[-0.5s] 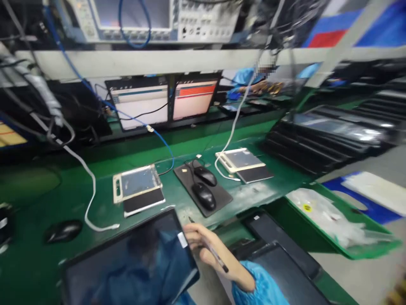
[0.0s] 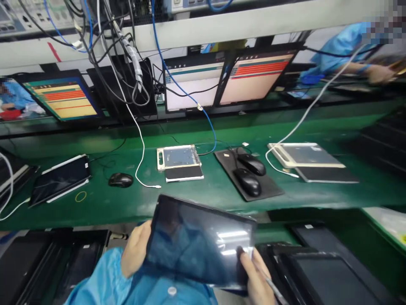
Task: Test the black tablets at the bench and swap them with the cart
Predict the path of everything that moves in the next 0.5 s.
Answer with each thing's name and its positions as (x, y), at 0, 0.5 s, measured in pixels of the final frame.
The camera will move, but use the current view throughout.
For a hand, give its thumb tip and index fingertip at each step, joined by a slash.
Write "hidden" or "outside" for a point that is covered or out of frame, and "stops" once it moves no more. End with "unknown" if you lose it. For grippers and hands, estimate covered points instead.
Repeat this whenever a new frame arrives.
black tablet: (200, 241) (221, 219)
slim pen: (271, 286) (302, 266)
left hand: (150, 218)/(157, 220) (157, 178)/(158, 181)
right hand: (240, 251)/(236, 240) (264, 231)/(259, 226)

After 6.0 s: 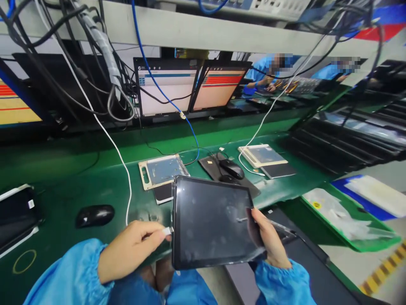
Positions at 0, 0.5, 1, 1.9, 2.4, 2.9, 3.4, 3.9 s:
black tablet: (216, 222) (218, 228) (217, 225) (241, 216) (260, 208) (184, 210) (166, 182) (165, 180)
slim pen: (279, 226) (281, 229) (292, 230) (303, 234) (310, 236) (223, 192) (188, 174) (189, 174)
white USB cable: (128, 182) (128, 180) (127, 180) (113, 164) stops
left hand: (166, 228)/(167, 248) (158, 248)/(158, 267) (156, 248)/(145, 268) unknown

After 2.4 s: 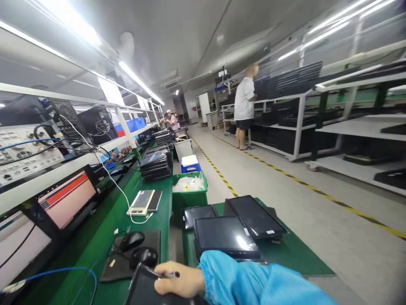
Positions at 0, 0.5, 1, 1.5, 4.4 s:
black tablet: (149, 290) outside outside outside outside
slim pen: (169, 274) outside outside outside hidden
right hand: (151, 277)/(149, 279) outside outside outside unknown

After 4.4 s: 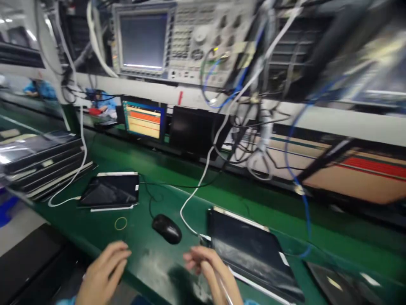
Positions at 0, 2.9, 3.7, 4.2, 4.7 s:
black tablet: (111, 190) outside outside outside outside
slim pen: (219, 278) outside outside outside outside
left hand: (121, 261)/(129, 256) outside unknown
right hand: (205, 263)/(192, 252) outside outside unknown

